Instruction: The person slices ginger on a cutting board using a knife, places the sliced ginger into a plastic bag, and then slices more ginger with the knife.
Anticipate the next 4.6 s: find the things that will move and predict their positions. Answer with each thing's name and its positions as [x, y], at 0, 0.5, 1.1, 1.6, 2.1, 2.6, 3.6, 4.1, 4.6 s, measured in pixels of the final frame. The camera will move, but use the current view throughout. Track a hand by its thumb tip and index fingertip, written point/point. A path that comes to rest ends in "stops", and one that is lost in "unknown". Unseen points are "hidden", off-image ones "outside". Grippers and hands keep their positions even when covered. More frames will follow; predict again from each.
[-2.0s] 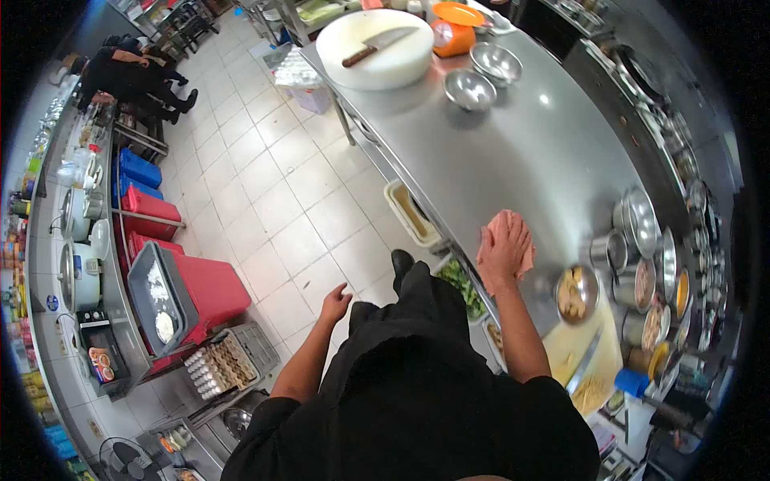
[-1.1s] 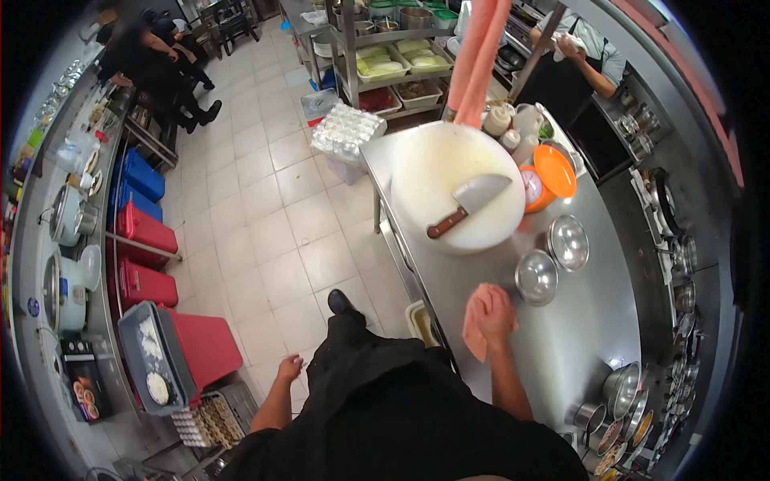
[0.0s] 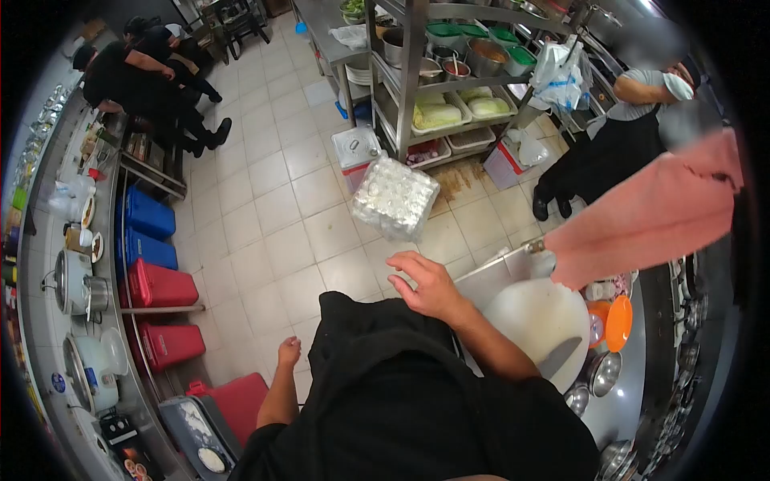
left hand: [300, 338]/[297, 335] [300, 254]/[299, 253] [306, 222]/[305, 222] [322, 180]/[319, 180] [322, 194]/[319, 195] [338, 177]/[335, 176] [337, 173]/[333, 173] [337, 180]/[333, 180] [341, 177]/[338, 177]
right hand: [392, 279]/[391, 264] [372, 197]/[374, 187] [494, 99]/[499, 99] [537, 65]/[542, 69] [543, 66]/[548, 71] [543, 70]/[546, 74] [556, 77]/[556, 79] [565, 78]/[568, 80] [557, 77]/[557, 79]

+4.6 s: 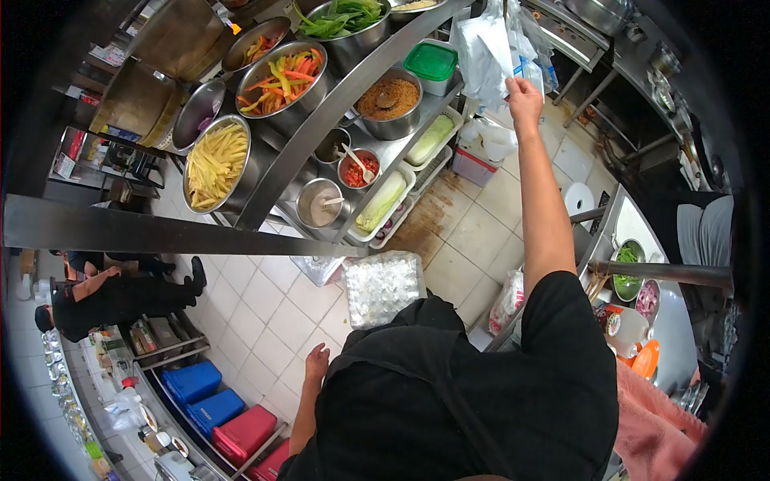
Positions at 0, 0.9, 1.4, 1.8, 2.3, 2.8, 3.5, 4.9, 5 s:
white plastic bag: [491, 51] [368, 296] [377, 386] [416, 462] outside outside outside outside outside
left hand: [327, 349]/[323, 342] [369, 309]/[375, 301] [374, 408]/[379, 405] [410, 467]/[415, 462] outside outside outside outside outside
right hand: [504, 78]/[505, 78] [365, 339]/[364, 331] [378, 423]/[388, 403] [413, 474]/[423, 463] outside outside outside outside outside

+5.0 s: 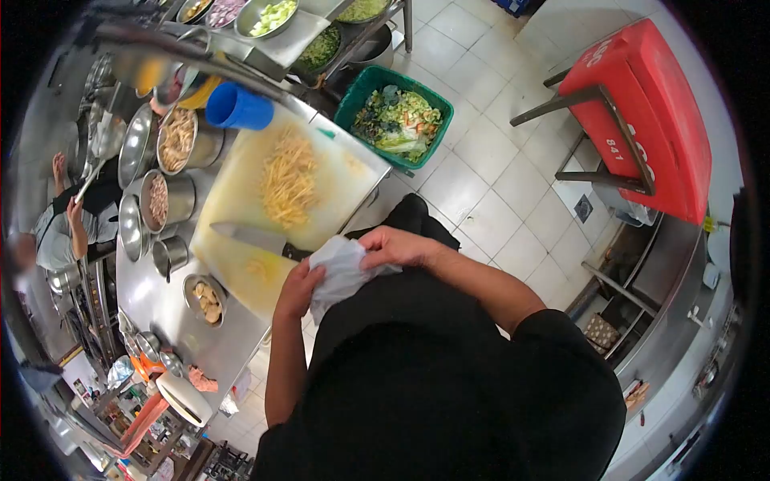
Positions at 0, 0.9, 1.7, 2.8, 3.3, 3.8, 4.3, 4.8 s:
white plastic bag: [342, 271] [310, 244] [242, 298] [220, 286] [216, 283] [212, 268] [224, 250] [227, 260]
pile of sliced ginger: [290, 178] [290, 178] [290, 178] [287, 193] [285, 195] [280, 176] [174, 236] [214, 274]
left hand: [322, 269]/[327, 257] [270, 263]/[253, 248] [214, 328]/[216, 326] [204, 303]/[200, 295] [203, 301]/[199, 294] [199, 289]/[194, 282] [204, 271]/[199, 263] [207, 288]/[201, 278]
right hand: [361, 269]/[348, 265] [339, 224]/[324, 213] [230, 265]/[227, 261] [250, 199]/[258, 148] [278, 209]/[261, 185] [258, 170]/[259, 142] [161, 256]/[159, 218] [225, 279]/[206, 275]

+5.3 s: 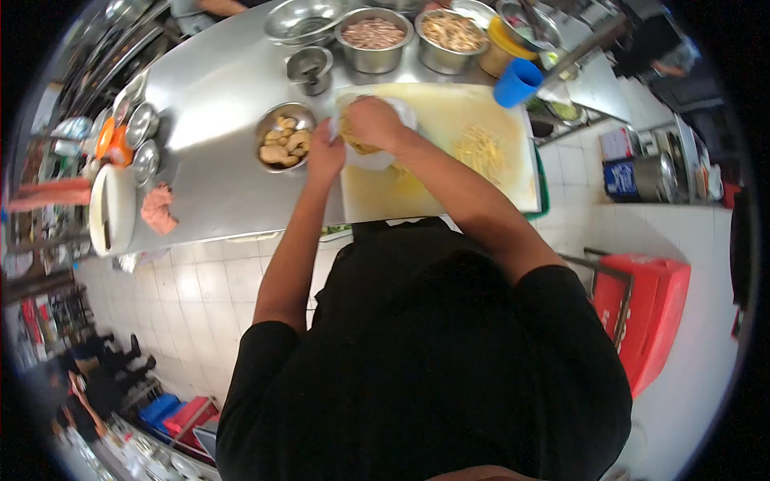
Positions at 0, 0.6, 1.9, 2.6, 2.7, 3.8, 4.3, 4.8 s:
black-handled chef's knife: hidden [442, 171] [534, 183] [497, 185] [514, 203] [451, 180] [497, 176] [483, 159]
left hand: [338, 136]/[332, 117] [342, 151]/[323, 127] [430, 177]/[433, 152] [450, 157]/[445, 129] [454, 154]/[449, 126] [440, 122]/[438, 116] [376, 74]/[386, 70] [368, 112]/[363, 100]
right hand: [357, 129]/[356, 122] [447, 173]/[450, 160] [530, 220]/[535, 208] [516, 220]/[517, 201] [516, 240]/[525, 218] [449, 218]/[462, 187] [494, 211]/[501, 184] [506, 196]/[501, 173]

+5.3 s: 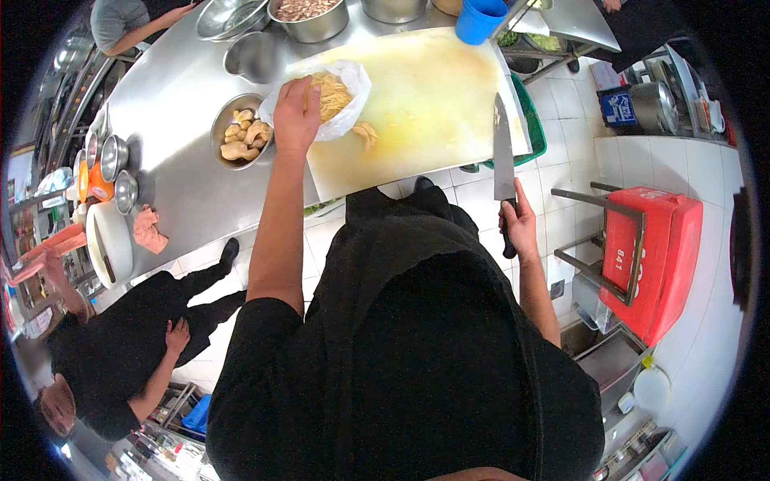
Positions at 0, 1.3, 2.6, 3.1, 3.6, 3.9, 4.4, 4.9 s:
black-handled chef's knife: [504, 171] [406, 157] [445, 151] [425, 156] [443, 146] [458, 141] [436, 140] [429, 137]
small ginger piece: [366, 135] [366, 135] [366, 135] [366, 135] [376, 125] [403, 120] [407, 126] [405, 129]
left hand: [316, 87]/[309, 78] [396, 159]/[391, 131] [304, 113]/[300, 93] [335, 153]/[337, 140] [374, 143]/[380, 134] [403, 135]/[404, 129] [400, 127]/[401, 123] [397, 127]/[401, 123]
right hand: [503, 205]/[515, 179] [414, 196]/[421, 167] [453, 200]/[454, 183] [451, 201]/[450, 177] [465, 187]/[465, 164] [477, 181]/[480, 172] [467, 185]/[454, 147] [456, 171]/[441, 136]

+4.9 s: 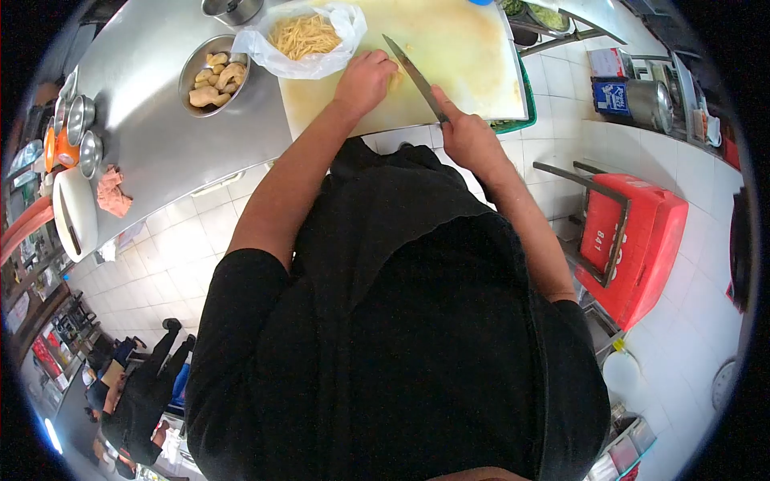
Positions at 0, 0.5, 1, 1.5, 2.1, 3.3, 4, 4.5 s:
black-handled chef's knife: [423, 87] [415, 81] [407, 73] [408, 76] [404, 74] stops
right hand: [451, 126]/[437, 86] [441, 122]/[429, 79] [432, 118]/[420, 78] [434, 116]/[420, 75] [431, 119]/[417, 73] [425, 129]/[414, 81] stops

